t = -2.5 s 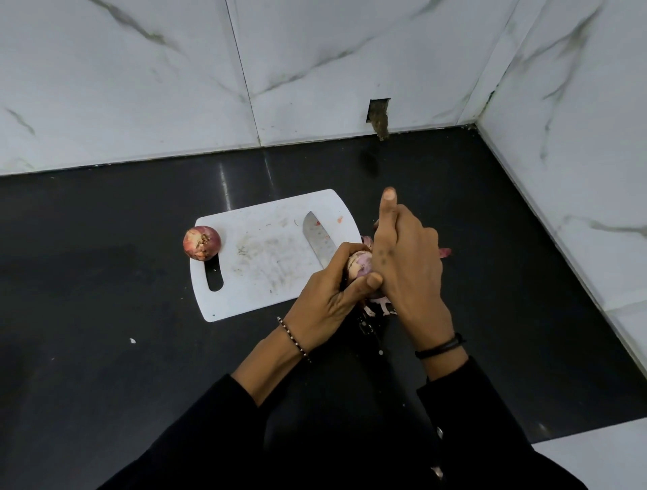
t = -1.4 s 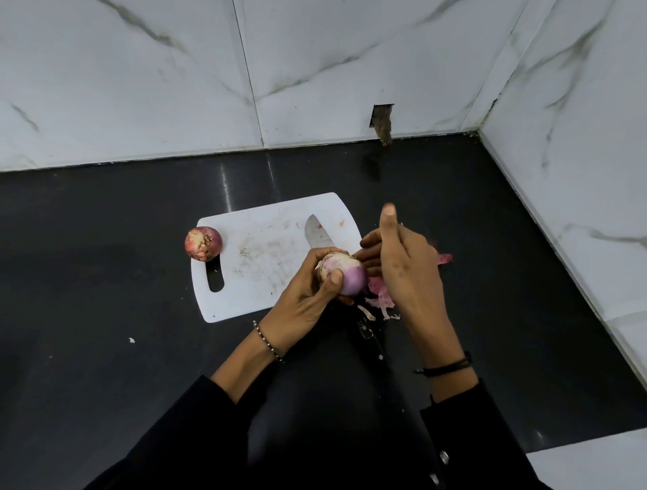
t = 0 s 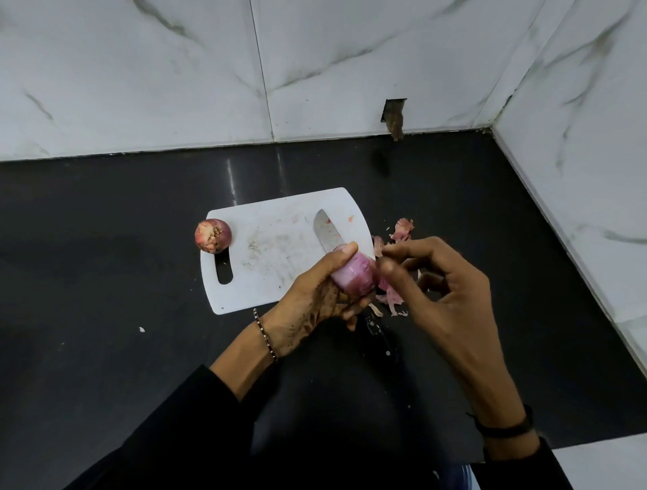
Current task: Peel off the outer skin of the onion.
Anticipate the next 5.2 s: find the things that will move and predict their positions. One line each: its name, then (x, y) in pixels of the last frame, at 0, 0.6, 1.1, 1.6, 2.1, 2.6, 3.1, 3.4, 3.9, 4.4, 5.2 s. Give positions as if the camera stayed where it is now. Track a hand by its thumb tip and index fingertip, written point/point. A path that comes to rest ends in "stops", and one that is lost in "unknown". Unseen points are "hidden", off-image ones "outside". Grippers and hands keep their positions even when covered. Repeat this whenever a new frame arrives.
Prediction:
partly peeled red onion: (355, 274) (358, 269) (363, 267) (369, 285) (372, 307) (356, 298) (349, 289) (352, 287) (343, 281) (345, 264) (380, 257)
left hand: (355, 246)/(383, 275) (368, 239)/(364, 248) (373, 243)/(373, 247) (384, 256)/(385, 270) (381, 280)/(378, 270) (363, 265)/(364, 273) (357, 257)/(360, 259) (360, 254)/(354, 256) (347, 252)/(352, 255) (361, 232)/(366, 279) (388, 223)/(393, 276)
right hand: (385, 263)/(387, 249) (353, 295)/(380, 261) (358, 299)/(387, 262) (364, 326)/(396, 307) (363, 351)/(393, 298) (342, 335)/(382, 313) (337, 331)/(369, 281) (328, 321)/(366, 285) (324, 308)/(361, 294) (365, 280)/(367, 261) (381, 292)/(389, 290)

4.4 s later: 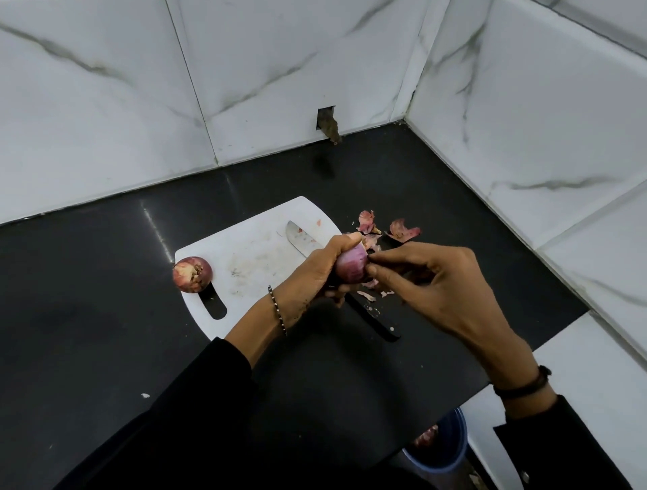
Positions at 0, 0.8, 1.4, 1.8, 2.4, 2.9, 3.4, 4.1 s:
partly peeled red onion: (351, 263) (371, 249) (373, 249) (367, 251) (372, 251) (374, 253) (380, 249) (380, 254)
left hand: (359, 231)/(368, 270) (370, 218)/(387, 261) (370, 220)/(388, 264) (365, 226)/(380, 258) (377, 226)/(369, 253) (370, 226)/(385, 259) (389, 225)/(370, 248) (374, 225)/(392, 271)
right hand: (374, 270)/(369, 254) (386, 277)/(391, 273) (414, 263)/(416, 263) (406, 256)/(401, 248) (397, 257)/(394, 250) (406, 258)/(407, 243) (403, 259)/(401, 255) (414, 255)/(403, 242)

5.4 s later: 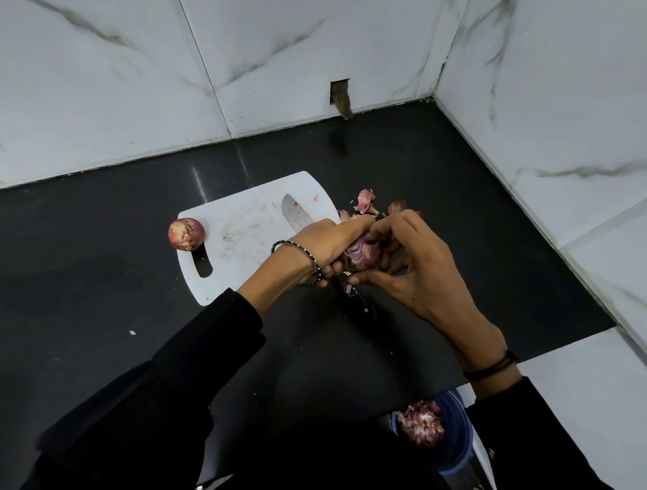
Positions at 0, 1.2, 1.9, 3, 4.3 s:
partly peeled red onion: (362, 252) (373, 273) (396, 236) (378, 224) (373, 230)
left hand: (376, 215)/(356, 256) (388, 237)/(365, 279) (405, 201)/(393, 256) (381, 195)/(392, 225) (376, 193)/(392, 223)
right hand: (353, 279)/(368, 242) (360, 300)/(377, 262) (404, 258)/(422, 240) (397, 223)/(394, 226) (388, 198)/(386, 204)

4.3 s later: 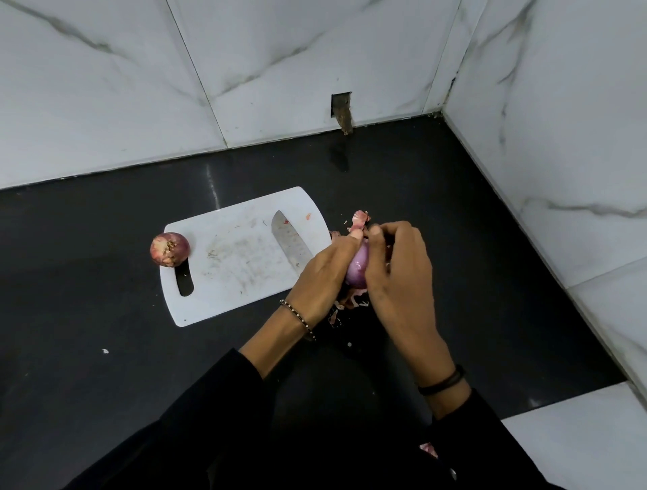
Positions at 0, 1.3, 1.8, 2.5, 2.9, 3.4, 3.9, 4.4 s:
partly peeled red onion: (357, 264) (352, 258) (356, 261) (354, 281) (352, 272) (343, 265) (349, 275) (354, 286)
left hand: (361, 225)/(379, 257) (345, 222)/(376, 245) (360, 224)/(373, 259) (364, 247)/(349, 278) (362, 228)/(353, 289) (347, 229)/(351, 286) (353, 262)/(364, 237) (347, 253)/(364, 274)
right hand: (375, 230)/(374, 235) (339, 287)/(366, 257) (338, 291)/(365, 257) (339, 318)/(366, 288) (344, 306)/(374, 259) (372, 299)/(382, 265) (347, 219)/(340, 197) (377, 198)/(361, 200)

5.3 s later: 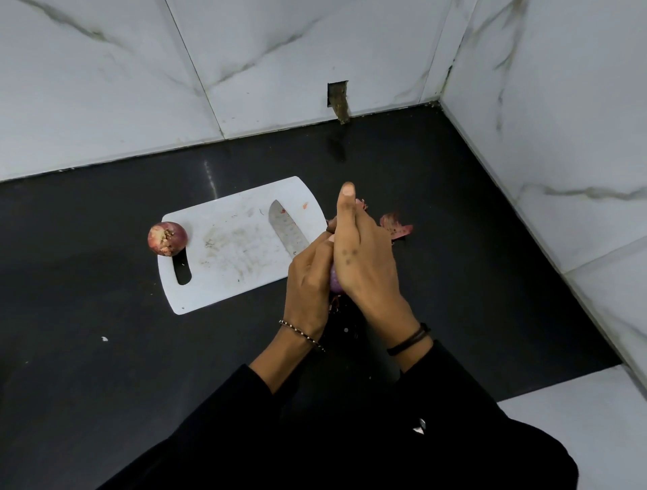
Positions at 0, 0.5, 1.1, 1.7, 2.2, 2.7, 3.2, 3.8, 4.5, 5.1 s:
partly peeled red onion: (337, 275) (342, 278) (342, 276) (335, 260) (337, 262) (338, 247) (346, 251) (357, 245) (371, 261) (377, 259)
left hand: (331, 241)/(352, 257) (336, 241)/(367, 246) (336, 238)/(367, 242) (327, 227)/(347, 235) (326, 226)/(352, 253) (334, 209)/(359, 261) (347, 210)/(368, 264) (365, 206)/(363, 262) (372, 218)/(382, 268) (376, 214)/(382, 273)
right hand: (351, 185)/(326, 226) (361, 188)/(339, 233) (356, 187)/(349, 224) (351, 195)/(352, 219) (384, 194)/(379, 221) (370, 231)/(375, 231) (337, 282)/(369, 243) (342, 272)/(373, 261) (358, 287)/(389, 261) (399, 262)/(399, 255)

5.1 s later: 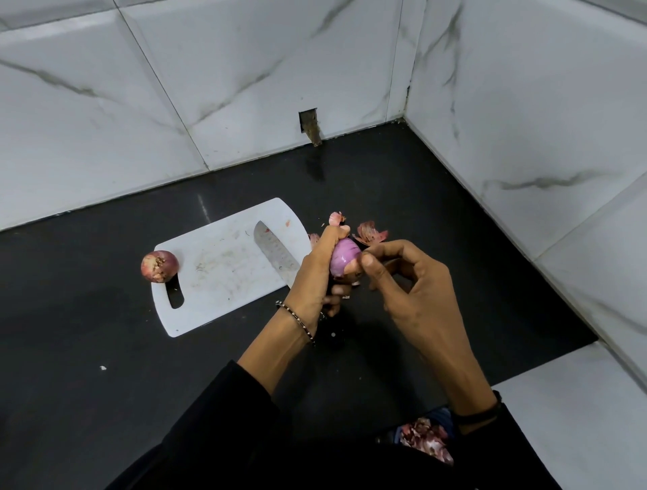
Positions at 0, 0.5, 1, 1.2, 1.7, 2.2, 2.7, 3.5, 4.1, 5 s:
partly peeled red onion: (346, 259) (336, 251) (336, 250) (334, 248) (336, 249) (331, 252) (328, 251) (331, 248) (333, 251) (340, 252)
left hand: (342, 219)/(352, 271) (329, 213)/(355, 268) (333, 214)/(354, 254) (328, 212)/(354, 260) (333, 211)/(356, 264) (330, 213)/(349, 259) (332, 220)/(351, 246) (334, 213)/(350, 247) stops
right hand: (365, 259)/(363, 252) (373, 255)/(371, 254) (350, 256)/(350, 247) (351, 261)/(351, 252) (361, 256)/(360, 249) (363, 256)/(363, 240) (320, 276)/(344, 244) (326, 270)/(351, 261) (327, 274)/(343, 256) (334, 273)/(351, 264)

